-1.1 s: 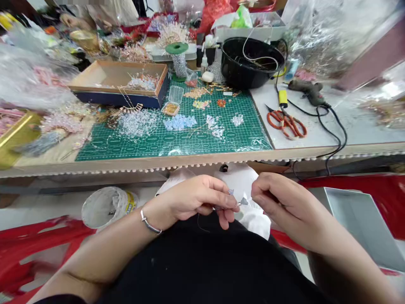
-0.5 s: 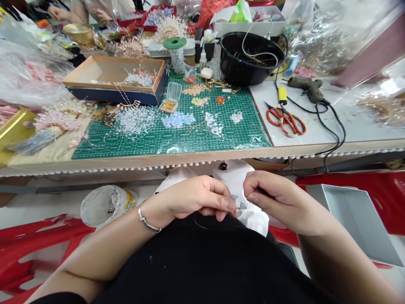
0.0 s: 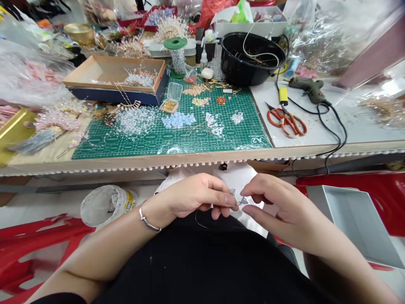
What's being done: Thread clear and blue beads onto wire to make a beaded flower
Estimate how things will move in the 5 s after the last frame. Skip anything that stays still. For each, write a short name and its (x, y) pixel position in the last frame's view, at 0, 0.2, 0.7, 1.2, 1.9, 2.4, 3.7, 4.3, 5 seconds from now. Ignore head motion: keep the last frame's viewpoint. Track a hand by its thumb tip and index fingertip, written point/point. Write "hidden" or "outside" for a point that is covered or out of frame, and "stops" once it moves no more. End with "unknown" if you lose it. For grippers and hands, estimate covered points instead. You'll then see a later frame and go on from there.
wire sprig with clear and blue beads: (239, 202) (239, 204) (239, 202) (240, 202) (240, 197) (227, 159) (232, 161) (241, 180) (242, 187)
left hand: (240, 202)/(234, 212) (239, 206)/(236, 216) (241, 207)/(238, 217) (243, 208)/(239, 216) (243, 201)/(236, 208) (230, 163)/(232, 169) (230, 166)/(232, 173) (242, 191)/(242, 193) (246, 193)/(240, 197)
right hand: (247, 208)/(245, 200) (247, 206)/(245, 204) (252, 201)/(249, 194) (257, 192)/(257, 200) (256, 193)/(250, 197) (244, 179)/(244, 183) (246, 156)/(240, 166) (249, 176)/(242, 181) (254, 175)/(253, 183)

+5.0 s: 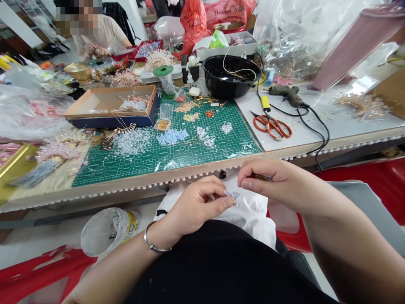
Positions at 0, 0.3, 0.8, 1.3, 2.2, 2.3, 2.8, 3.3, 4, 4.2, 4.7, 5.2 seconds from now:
wire sprig with clear and blue beads: (232, 196) (231, 195) (217, 173) (218, 177) (230, 201) (231, 202) (233, 206) (233, 198) (223, 191) (227, 196) (226, 200) (228, 200)
left hand: (235, 201)/(232, 206) (235, 201)/(232, 204) (217, 178)/(219, 182) (218, 181)/(222, 188) (231, 201)/(228, 212) (233, 205)/(231, 214) (234, 208)/(237, 217) (235, 202)/(233, 211) (224, 191)/(224, 201) (230, 200)/(227, 212) (225, 194)/(222, 206) (228, 196)/(225, 202)
right hand: (241, 183)/(242, 191) (236, 187)/(237, 197) (219, 184)/(217, 187) (218, 189)/(227, 196) (240, 194)/(240, 200) (241, 195)/(240, 201) (238, 195)/(242, 203) (238, 187)/(239, 185) (240, 189)/(232, 181) (240, 188)/(225, 182) (240, 207)/(228, 200) (236, 205)/(232, 205)

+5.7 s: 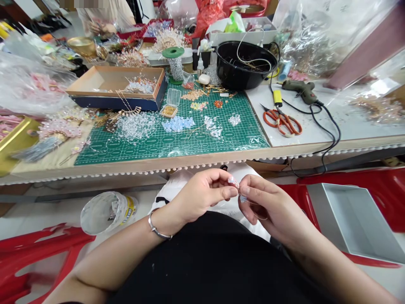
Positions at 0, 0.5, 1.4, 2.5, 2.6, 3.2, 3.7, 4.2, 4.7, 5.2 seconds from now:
wire sprig with clear and blue beads: (239, 189) (233, 185) (233, 181) (235, 181) (235, 182) (232, 188) stops
left hand: (241, 192)/(235, 187) (233, 181)/(233, 182) (234, 177)/(234, 178) (240, 182)/(235, 181) (239, 180)/(235, 183) (237, 187)/(233, 190) stops
right hand: (241, 184)/(245, 197) (244, 186)/(242, 199) (245, 191)/(246, 197) (243, 195)/(243, 200) (243, 196)/(242, 201) (253, 191)/(248, 178) (248, 188)/(240, 188) (248, 183)/(238, 178) (254, 182)/(247, 165) (243, 184)/(240, 188)

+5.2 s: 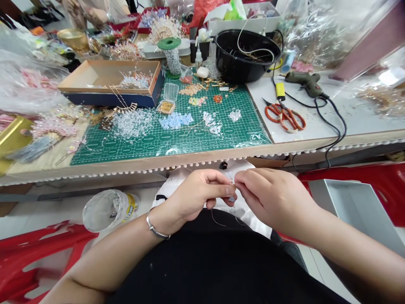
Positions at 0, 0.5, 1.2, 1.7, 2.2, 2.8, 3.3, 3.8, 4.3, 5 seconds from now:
wire sprig with clear and blue beads: (232, 191) (234, 192) (228, 181) (230, 188) (229, 184) (220, 164) (234, 171) (241, 174) (246, 189) (249, 209)
left hand: (238, 190)/(233, 192) (240, 193)/(234, 195) (233, 183)/(230, 186) (237, 188)/(231, 190) (236, 187)/(229, 189) (224, 165)/(226, 168) (235, 178)/(236, 174) (239, 189)/(233, 203) (235, 207)/(236, 211) (221, 190)/(223, 188)
right hand: (244, 184)/(241, 188) (252, 161)/(240, 159) (251, 172)/(243, 149) (239, 183)/(235, 187) (238, 169)/(231, 170) (260, 166)/(260, 154) (244, 175)/(240, 179) (249, 175)/(251, 177) (246, 187)/(246, 184) (251, 207)/(247, 202)

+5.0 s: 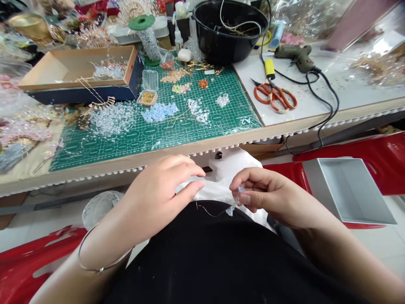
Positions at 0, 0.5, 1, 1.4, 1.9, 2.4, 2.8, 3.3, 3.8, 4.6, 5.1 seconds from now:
wire sprig with clear and blue beads: (235, 200) (231, 197) (236, 154) (225, 151) (225, 165) (228, 168) (228, 178) (219, 162) (229, 171) (221, 182) (220, 175)
left hand: (202, 183)/(207, 180) (228, 207)/(228, 207) (234, 157)/(231, 167) (226, 156)/(228, 161) (227, 172)/(228, 172) (226, 162)/(221, 176) (227, 174)/(222, 184) (220, 159)/(217, 171) (223, 169)/(220, 182) (222, 179)/(215, 188) (219, 172)/(216, 180)
right hand: (237, 197)/(234, 192) (229, 196)/(226, 193) (256, 146)/(247, 151) (230, 162)/(234, 171) (233, 166)/(235, 180) (234, 177)/(232, 177) (232, 170)/(232, 176) (229, 179)/(223, 177) (233, 176)/(227, 176) (232, 187)/(224, 190) (236, 183)/(225, 177)

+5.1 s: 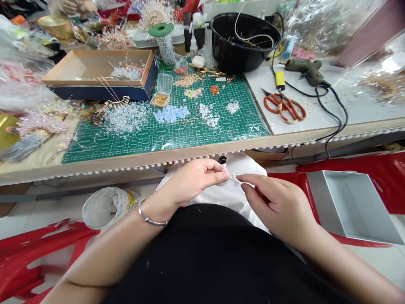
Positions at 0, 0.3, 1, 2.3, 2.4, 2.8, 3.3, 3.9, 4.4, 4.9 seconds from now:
wire sprig with clear and blue beads: (232, 178) (231, 176) (232, 172) (235, 171) (236, 171) (231, 175) (219, 232) (212, 289) (184, 236) (115, 142)
left hand: (233, 175)/(228, 182) (231, 174)/(229, 180) (229, 169)/(228, 175) (233, 172)/(228, 175) (235, 172)/(231, 174) (228, 181)/(222, 184) (210, 203)/(209, 205) (179, 251)/(182, 246) (181, 248)/(189, 228) (107, 148)/(126, 148)
right hand: (247, 187)/(237, 181) (245, 185)/(234, 183) (253, 186)/(235, 176) (255, 177)/(246, 160) (247, 176)/(239, 158) (233, 180)/(238, 195) (216, 232)/(226, 236) (207, 300)/(219, 285) (171, 271)/(194, 246) unknown

